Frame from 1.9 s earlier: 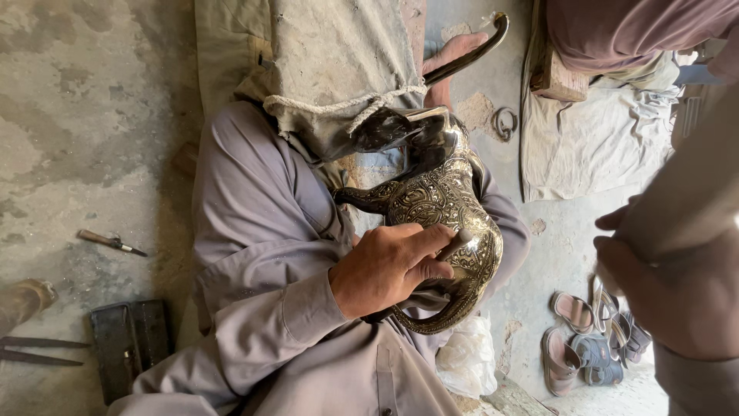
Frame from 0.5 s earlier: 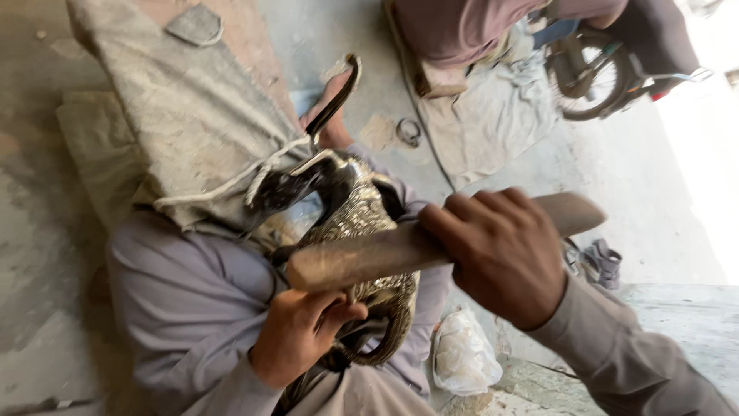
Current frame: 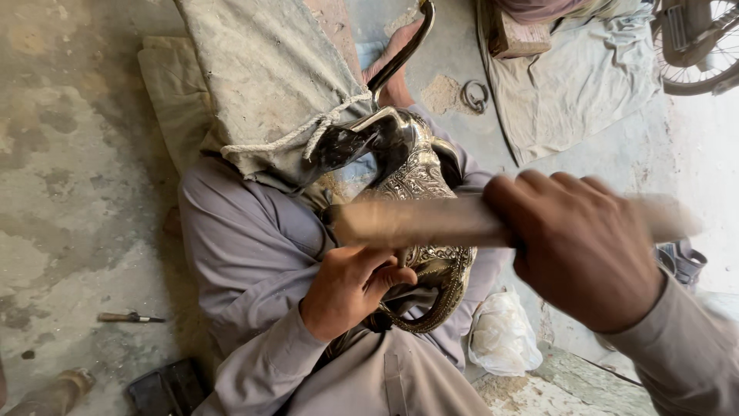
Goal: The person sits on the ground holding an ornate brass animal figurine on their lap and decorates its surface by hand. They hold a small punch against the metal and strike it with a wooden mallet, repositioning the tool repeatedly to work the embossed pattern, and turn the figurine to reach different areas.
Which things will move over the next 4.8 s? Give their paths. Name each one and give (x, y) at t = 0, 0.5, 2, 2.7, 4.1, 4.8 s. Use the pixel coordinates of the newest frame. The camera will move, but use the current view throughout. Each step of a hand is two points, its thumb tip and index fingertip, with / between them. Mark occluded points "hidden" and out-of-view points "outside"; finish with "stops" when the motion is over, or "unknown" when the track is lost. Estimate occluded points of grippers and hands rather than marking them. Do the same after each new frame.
wooden mallet stick: (508, 221) (483, 202) (506, 152) (469, 188) (462, 207) (476, 209)
left hand: (417, 276)/(401, 252) (412, 274)/(398, 251) (404, 275)/(390, 251) (405, 273)/(387, 250) (397, 277)/(394, 238) (395, 279)/(390, 249)
right hand: (507, 217)/(504, 195) (500, 216)/(493, 193) (500, 216)/(495, 172) (485, 214)/(487, 187) (482, 210)/(478, 185) (508, 228)/(500, 200)

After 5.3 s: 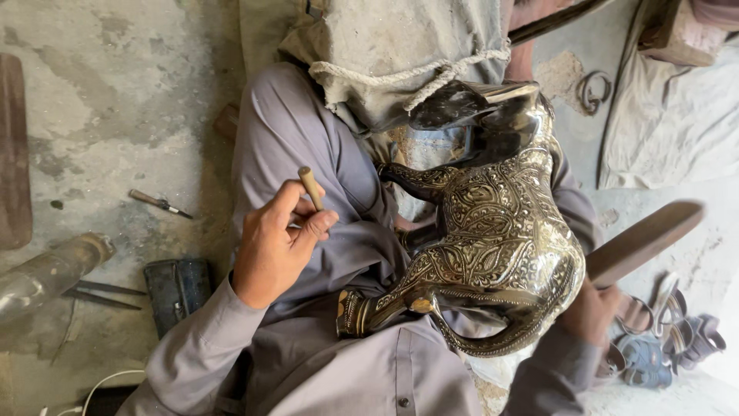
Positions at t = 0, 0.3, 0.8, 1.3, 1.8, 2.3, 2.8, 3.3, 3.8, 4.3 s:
wooden mallet stick: (635, 248) (639, 255) (617, 255) outside (645, 345) (656, 363) (661, 397) (639, 390) (729, 348) (694, 305)
small metal punch: (313, 191) (376, 212) (465, 240) (610, 296) (596, 310) (569, 315) (540, 321) (553, 331) (580, 279) (577, 282)
left hand: (331, 213)/(313, 207) (389, 235)/(377, 219) (478, 271)/(472, 243) (594, 338)/(605, 294) (566, 323)/(616, 306) (547, 325)/(579, 319) (513, 312)/(572, 322) (534, 332)/(571, 328) (588, 325)/(559, 283) (581, 323)/(557, 286)
right hand: (580, 263)/(586, 259) (576, 262)/(586, 258) (558, 259)/(567, 257) (655, 368)/(694, 364) (647, 375)/(674, 346) (648, 385)/(687, 366) (676, 394)/(696, 386) (656, 397)/(672, 383) (726, 382)/outside (738, 349)/(716, 327)

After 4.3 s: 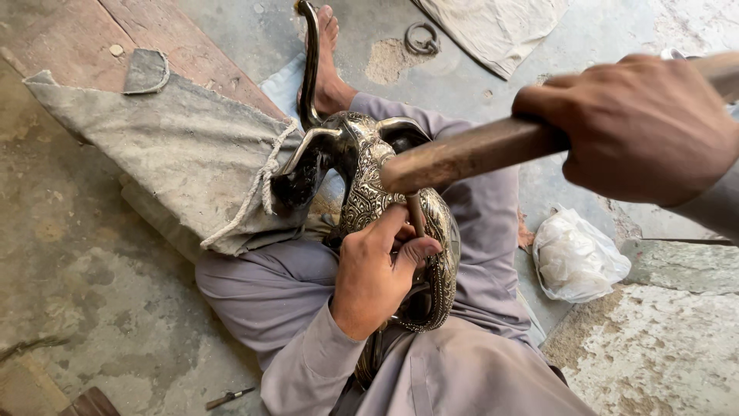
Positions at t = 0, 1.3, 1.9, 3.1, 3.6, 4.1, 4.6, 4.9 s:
wooden mallet stick: (537, 133) (506, 116) (550, 178) (647, 202) (643, 216) (591, 247) (497, 233) (549, 161)
small metal punch: (416, 215) (413, 229) (422, 248) (460, 244) (453, 244) (437, 245) (276, 289) (295, 273)
left hand: (441, 237)/(414, 227) (440, 250)/(413, 236) (428, 265)/(426, 245) (438, 258)/(465, 236) (428, 260)/(460, 240) (441, 266)/(439, 239) (303, 290)/(291, 280) (323, 281)/(311, 268)
right hand: (592, 130)/(567, 130) (563, 129)/(541, 102) (579, 167)/(568, 131) (577, 233)/(591, 211) (580, 244)/(597, 219) (615, 252)/(607, 226) (450, 251)/(485, 221) (605, 170)/(607, 174)

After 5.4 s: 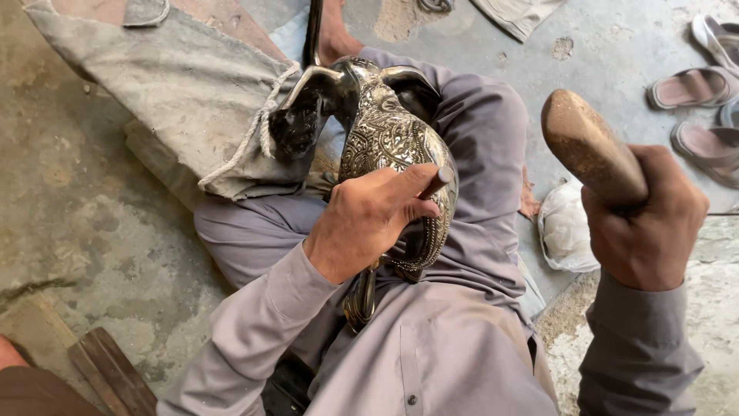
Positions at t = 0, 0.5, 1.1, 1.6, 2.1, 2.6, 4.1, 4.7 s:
wooden mallet stick: (600, 156) (660, 140) (572, 187) (609, 174) (570, 161) (593, 175) (576, 185) (592, 166)
small metal punch: (434, 185) (438, 187) (455, 199) (448, 197) (426, 198) (441, 200) (429, 214) (384, 218)
left hand: (429, 203)/(438, 166) (435, 206)/(443, 175) (439, 210)/(456, 190) (434, 210)/(446, 187) (431, 215)/(427, 183) (417, 219)/(445, 195) (406, 228)/(430, 202) (402, 220)/(394, 206)
right hand: (593, 180)/(615, 168) (601, 173)/(615, 156) (587, 186)/(605, 171) (578, 193)/(599, 175) (587, 170)/(608, 158) (572, 184)/(580, 166) (564, 177)/(579, 163) (582, 174)/(603, 154)

